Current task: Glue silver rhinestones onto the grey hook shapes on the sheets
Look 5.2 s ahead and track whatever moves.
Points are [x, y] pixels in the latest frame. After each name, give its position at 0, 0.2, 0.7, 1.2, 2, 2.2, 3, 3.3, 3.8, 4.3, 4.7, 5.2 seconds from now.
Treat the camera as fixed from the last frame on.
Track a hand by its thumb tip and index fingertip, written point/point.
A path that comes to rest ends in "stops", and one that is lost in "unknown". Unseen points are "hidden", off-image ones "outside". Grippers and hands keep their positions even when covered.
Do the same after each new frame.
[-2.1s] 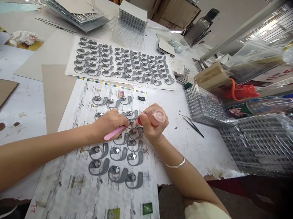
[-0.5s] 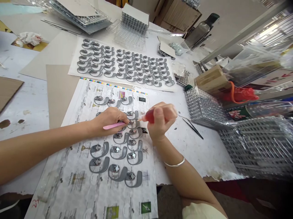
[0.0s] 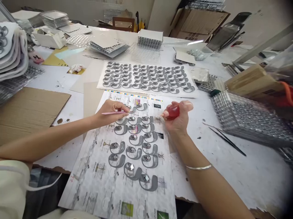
red glue squeeze bottle: [177, 109] [173, 108] [144, 106] [128, 114] [125, 115] [126, 115] [126, 114] [127, 114] [128, 115] [128, 118] [127, 119] [125, 120]
pink tweezers: [114, 113] [105, 117] [96, 144] [97, 149] [97, 151] [98, 151] [97, 151] [97, 151] [97, 151] [98, 145] [99, 138] [98, 129]
left hand: [128, 114]/[127, 113] [121, 116]/[120, 116] [111, 131]/[112, 134] [113, 131]/[110, 136] [113, 132]/[109, 137] [113, 132]/[109, 137] [112, 131]/[107, 138] [113, 131]/[107, 138] [113, 131]/[107, 138] [111, 132]/[111, 135] [110, 129]/[111, 131] [110, 127]/[110, 130]
right hand: [183, 100]/[176, 105] [176, 101]/[174, 103] [141, 99]/[144, 104] [122, 111]/[124, 114] [118, 114]/[119, 120] [118, 113]/[120, 120] [119, 112]/[122, 115] [121, 112]/[123, 115] [121, 113]/[123, 119] [120, 116]/[122, 120] [119, 118]/[121, 122] [117, 118]/[120, 121]

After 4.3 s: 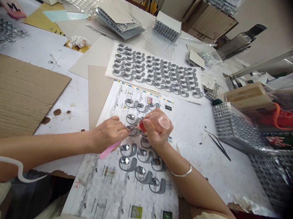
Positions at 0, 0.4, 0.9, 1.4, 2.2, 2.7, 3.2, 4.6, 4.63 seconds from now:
red glue squeeze bottle: [154, 123] [154, 126] [152, 126] [151, 126] [156, 124] [155, 123] [190, 106] [187, 118] [187, 118]
pink tweezers: [110, 149] [112, 141] [111, 130] [111, 129] [110, 129] [110, 129] [109, 133] [136, 149] [137, 147]
left hand: [125, 134]/[125, 137] [125, 132]/[127, 135] [126, 129]/[126, 132] [126, 129]/[126, 131] [125, 129]/[125, 131] [125, 129]/[126, 131] [129, 132]/[130, 132] [146, 133]/[150, 137] [146, 132]/[150, 136]
right hand: [145, 120]/[145, 124] [143, 122]/[144, 127] [142, 122]/[143, 126] [142, 122]/[142, 125] [147, 120]/[147, 125] [146, 118]/[146, 124] [198, 94]/[189, 105] [190, 109]/[180, 115] [189, 109]/[180, 115]

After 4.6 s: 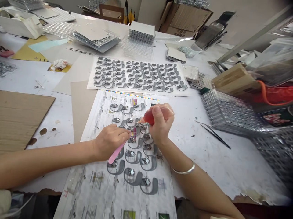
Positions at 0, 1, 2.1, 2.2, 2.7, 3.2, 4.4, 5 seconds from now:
red glue squeeze bottle: [156, 114] [147, 118] [142, 118] [143, 118] [143, 118] [143, 118] [144, 119] [146, 122]
pink tweezers: [117, 151] [115, 158] [115, 161] [115, 161] [115, 161] [114, 160] [114, 160] [114, 157]
left hand: [126, 135]/[129, 138] [127, 136]/[126, 141] [128, 137]/[124, 142] [129, 137]/[124, 142] [128, 137]/[124, 143] [128, 137]/[126, 141] [129, 137]/[124, 142] [128, 137]/[123, 142]
right hand: [154, 106]/[152, 113] [141, 113]/[143, 118] [135, 115]/[137, 121] [135, 114]/[137, 122] [135, 115]/[137, 121] [135, 115]/[137, 121] [137, 115]/[138, 122] [135, 119]/[138, 125]

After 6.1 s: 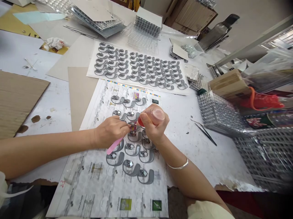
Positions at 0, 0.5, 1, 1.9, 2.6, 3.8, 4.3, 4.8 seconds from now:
red glue squeeze bottle: [151, 117] [153, 117] [151, 118] [149, 118] [177, 102] hidden [172, 100] [173, 101]
pink tweezers: [115, 144] [115, 144] [115, 143] [115, 136] [110, 129] [75, 98] [67, 97] [65, 97]
left hand: [129, 130]/[127, 133] [128, 130]/[126, 132] [127, 129]/[125, 132] [126, 128]/[128, 130] [129, 124]/[129, 124] [91, 95]/[89, 95] stops
right hand: [142, 113]/[143, 119] [143, 113]/[144, 119] [141, 114]/[141, 122] [140, 114]/[140, 121] [187, 91]/[180, 99] unknown

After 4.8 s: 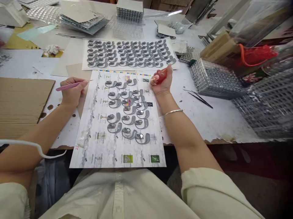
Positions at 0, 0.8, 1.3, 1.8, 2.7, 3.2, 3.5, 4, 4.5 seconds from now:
red glue squeeze bottle: [161, 75] [168, 77] [167, 76] [166, 76] [164, 76] [165, 77] [165, 77] [164, 78] hidden
pink tweezers: [70, 86] [59, 75] [52, 67] outside [113, 142] [136, 123] [130, 147] [152, 124] [152, 153]
grey hook piece with rhinestone: [114, 128] [114, 128] [114, 128] [114, 128] [107, 143] [107, 148] stops
grey hook piece with rhinestone: [129, 133] [129, 133] [129, 133] [129, 133] [129, 133] [129, 133] [129, 147] [130, 159] [130, 159]
grey hook piece with rhinestone: [126, 103] [126, 103] [126, 103] [126, 103] [126, 103] [126, 111] [127, 117] [125, 119] [124, 121]
grey hook piece with rhinestone: [142, 138] [142, 138] [142, 138] [142, 138] [142, 138] [142, 138] [142, 138] [142, 138] [146, 154]
grey hook piece with rhinestone: [141, 106] [141, 106] [141, 106] [141, 106] [141, 106] [141, 106] [141, 106] [145, 115] [146, 119]
right hand: [172, 63]/[161, 72] [177, 72]/[172, 80] unknown

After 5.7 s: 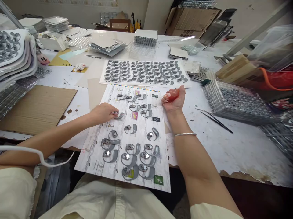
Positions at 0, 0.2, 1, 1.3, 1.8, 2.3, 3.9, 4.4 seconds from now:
pink tweezers: [114, 113] [124, 118] [131, 115] [128, 133] [114, 129] [107, 139] [142, 115] [149, 119]
grey hook piece with rhinestone: [134, 108] [134, 108] [133, 116] [130, 118] [130, 118] [130, 118] hidden hidden
grey hook piece with rhinestone: [146, 114] [146, 114] [146, 114] [146, 114] [146, 114] [146, 114] [146, 114] [147, 124]
left hand: [119, 113]/[120, 112] [125, 119]/[127, 117] [130, 114]/[132, 113] [126, 132]/[130, 129] [117, 134]/[117, 129] [107, 141]/[109, 139] [141, 113]/[144, 110] [149, 119]/[149, 117]

